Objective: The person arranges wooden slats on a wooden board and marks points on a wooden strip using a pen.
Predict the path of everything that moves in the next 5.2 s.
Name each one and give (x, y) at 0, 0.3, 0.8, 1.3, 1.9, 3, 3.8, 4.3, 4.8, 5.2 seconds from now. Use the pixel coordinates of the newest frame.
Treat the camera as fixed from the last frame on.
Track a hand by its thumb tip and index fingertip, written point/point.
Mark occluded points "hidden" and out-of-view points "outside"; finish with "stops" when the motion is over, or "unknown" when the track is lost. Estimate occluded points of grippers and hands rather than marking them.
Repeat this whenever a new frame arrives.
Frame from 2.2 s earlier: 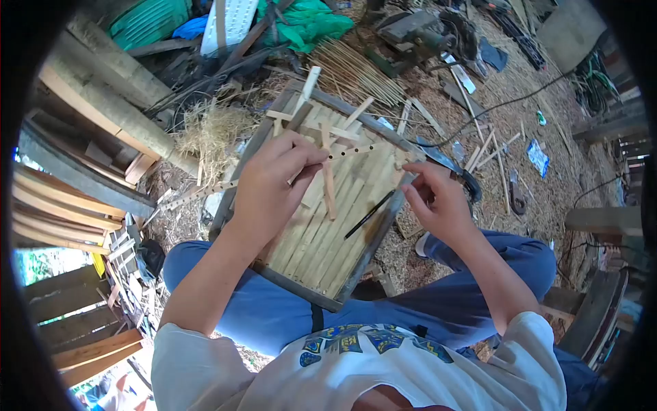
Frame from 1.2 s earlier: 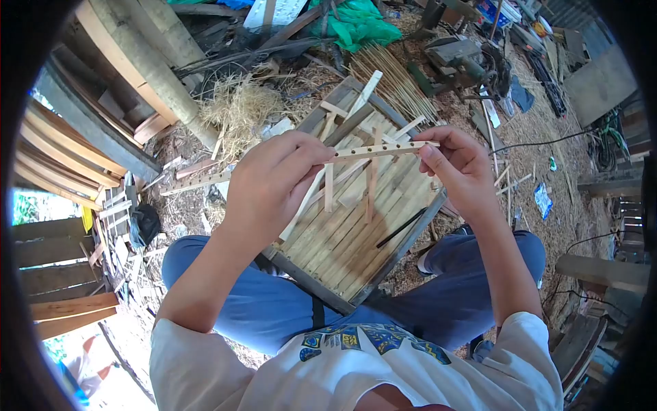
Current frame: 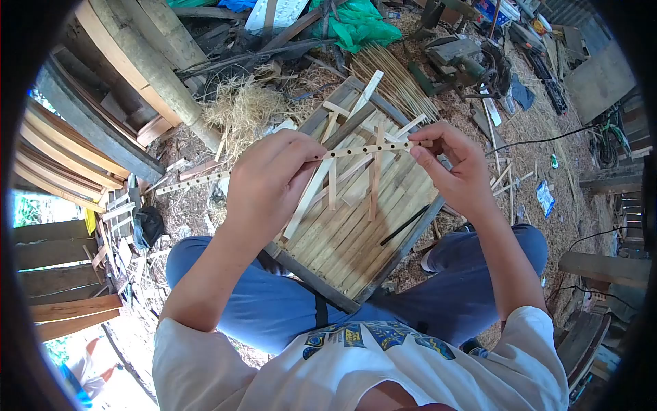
wooden strip with drilled holes: (298, 160) (301, 158) (304, 156) (305, 157) (358, 142) (386, 190) (382, 200) (391, 213) stops
long whitish slat: (331, 154) (331, 154) (331, 154) (331, 154) (331, 154) (331, 157) (333, 134) (315, 126) (327, 142) (321, 143)
long pinkish slat: (356, 166) (356, 166) (356, 166) (356, 166) (356, 166) (356, 166) (356, 166) (356, 166) (347, 174) (346, 185)
left hand: (314, 166)/(317, 153) (316, 166)/(319, 152) (318, 163)/(320, 149) (321, 165)/(323, 148) (322, 175)/(320, 153) (327, 194)/(322, 174) (301, 183)/(302, 158) (291, 162)/(289, 145) (304, 173)/(304, 157) (297, 175)/(295, 159)
right hand: (412, 151)/(412, 138) (414, 153)/(414, 133) (414, 154)/(415, 136) (415, 153)/(414, 135) (452, 113)/(453, 91) (411, 147)/(412, 152) (415, 168)/(431, 149) (390, 173)/(389, 156) (359, 181)/(350, 173) (359, 180)/(352, 177)

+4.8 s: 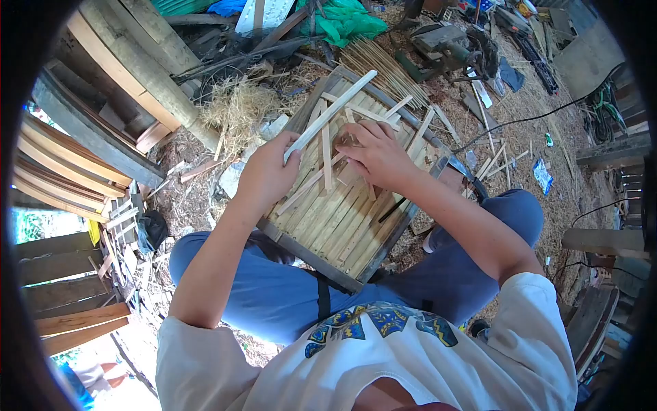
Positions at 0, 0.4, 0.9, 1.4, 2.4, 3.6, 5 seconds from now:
long whitish slat: (319, 124) (313, 126) (313, 131) (317, 133) (330, 139) stops
long pinkish slat: (341, 156) (339, 167) (343, 184) (348, 185) (348, 185) (355, 163) (356, 160)
left hand: (299, 154)/(298, 140) (292, 156)/(290, 143) (295, 164)/(292, 147) (298, 167)/(293, 157) (329, 186)/(319, 170) (332, 175)/(329, 159) (329, 168)/(332, 150)
right hand: (353, 160)/(343, 153) (352, 160)/(345, 156) (354, 176)/(350, 175) (355, 186)/(353, 182) (382, 158)/(376, 146) (394, 178)/(388, 160) (405, 167)/(408, 160)

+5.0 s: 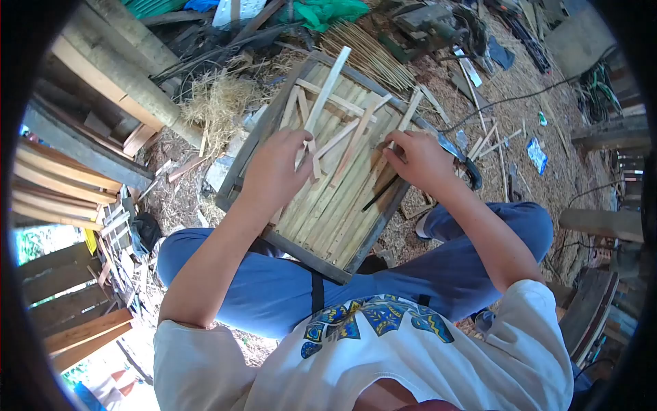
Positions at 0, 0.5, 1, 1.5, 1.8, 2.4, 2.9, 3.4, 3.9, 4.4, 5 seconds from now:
wooden strip with drilled holes: (375, 175) (376, 188) (380, 173) stops
long whitish slat: (310, 123) (303, 138) (309, 126) (310, 124) (308, 128) (306, 119) (312, 122) (316, 122) (304, 113) (306, 120) (313, 138)
long pinkish slat: (326, 148) (278, 165) (278, 165) (278, 165) (290, 153) (304, 136) (294, 164) (301, 169) (312, 165) stops
short orange-brown slat: (353, 144) (353, 144) (353, 144) (353, 144) (358, 139) (380, 130) (370, 140) (371, 154) (359, 162) stops
left hand: (306, 157)/(308, 138) (243, 164)/(240, 151) (296, 185)/(291, 158) (293, 182)/(290, 157) (289, 180)/(287, 154) (275, 172)/(277, 146) (277, 172)/(279, 159) (290, 168)/(287, 155) (274, 146)/(272, 142) (276, 155)/(274, 142) (292, 168)/(291, 151)
right hand: (389, 151)/(392, 144) (380, 142)/(382, 134) (385, 139)/(384, 130) (375, 157)/(360, 131) (369, 164)/(348, 140) (377, 151)/(368, 132) (370, 160)/(360, 139) (383, 141)/(374, 124) (389, 137)/(381, 119) (368, 134)/(356, 124) (380, 123)/(374, 114)

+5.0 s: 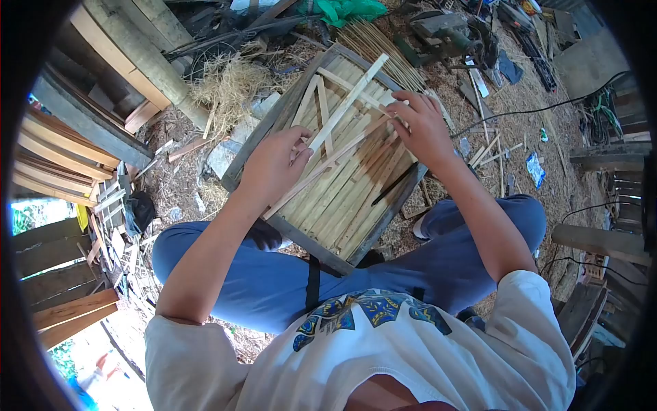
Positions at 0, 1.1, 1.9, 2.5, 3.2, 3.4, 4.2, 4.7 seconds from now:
second wooden strip with drilled holes: hidden (426, 93) (366, 110) (364, 113) (407, 85) (427, 70) (351, 121) (317, 148)
long whitish slat: (328, 127) (338, 112) stops
left hand: (308, 153)/(308, 137) (381, 168)/(392, 153) (425, 157)/(425, 148) (420, 157)/(428, 148) (431, 159)/(430, 151) (425, 157)/(432, 147) (316, 132)/(320, 124) (304, 155)/(302, 144)
right hand: (396, 120)/(392, 111) (503, 131)/(500, 126) (407, 161)/(403, 155) (404, 159)/(405, 150) (437, 126)/(439, 127) (468, 115)/(467, 113) (458, 102)/(460, 85) (417, 164)/(414, 159)

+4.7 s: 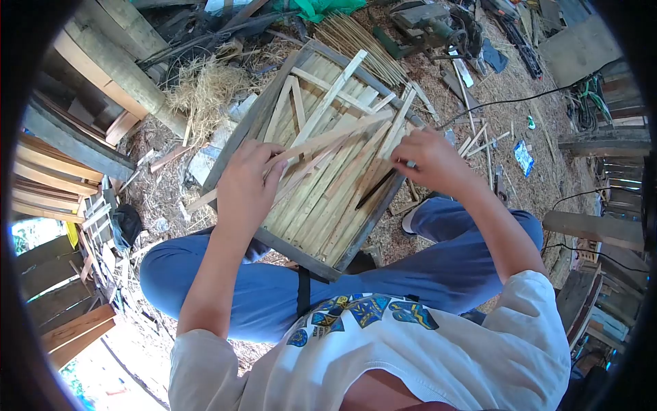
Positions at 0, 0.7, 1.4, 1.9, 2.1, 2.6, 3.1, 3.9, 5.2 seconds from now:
wooden strip with drilled holes: (372, 173) (372, 173) (372, 173) (372, 173) (372, 173) (371, 179) (368, 173) (382, 152) (383, 154)
second wooden strip with drilled holes: (295, 152) (304, 158) (334, 169) (300, 140) (298, 144) (298, 145) (317, 145) (380, 147) (380, 150)
black pen: (377, 187) (373, 191) (450, 139) (399, 168) (394, 163) (394, 162) (409, 149) (418, 146) (412, 146)
left hand: (280, 163)/(277, 152) (296, 162)/(296, 156) (329, 174)/(327, 165) (295, 147)/(292, 140) (293, 151)/(288, 143) (293, 152)/(287, 146) (303, 160)/(307, 143) (322, 180)/(329, 165) (333, 198)/(335, 170)
right hand: (401, 164)/(397, 159) (391, 182)/(388, 180) (431, 133)/(438, 133) (402, 172)/(391, 163) (393, 165)/(376, 155) (397, 165)/(385, 159) (407, 155)/(399, 147) (406, 152)/(400, 141) (399, 154)/(397, 143)

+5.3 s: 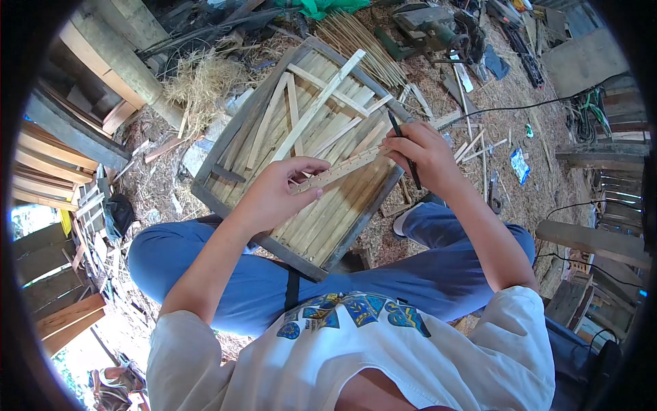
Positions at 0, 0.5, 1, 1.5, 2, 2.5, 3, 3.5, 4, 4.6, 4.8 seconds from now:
wooden strip with drilled holes: (376, 155) (373, 153) (376, 118) (376, 129) (382, 133) stops
second wooden strip with drilled holes: (373, 151) (370, 150) (374, 115) (373, 125) (379, 129) stops
black pen: (406, 149) (408, 150) (445, 122) (431, 130) (433, 133) stops
left hand: (320, 197)/(325, 168) (316, 190)/(322, 165) (260, 126)/(277, 133) (280, 152)/(289, 141) (305, 163)/(297, 133) (303, 163)/(300, 139) (303, 158)/(301, 139) (304, 172)/(299, 143) (305, 168)/(297, 140) (319, 166)/(313, 141) (317, 164)/(314, 141)
right hand: (391, 157)/(390, 145) (397, 150)/(392, 138) (428, 120)/(429, 106) (415, 130)/(416, 118) (416, 134)/(418, 120) (416, 133)/(419, 120) (419, 130)/(422, 118) stops

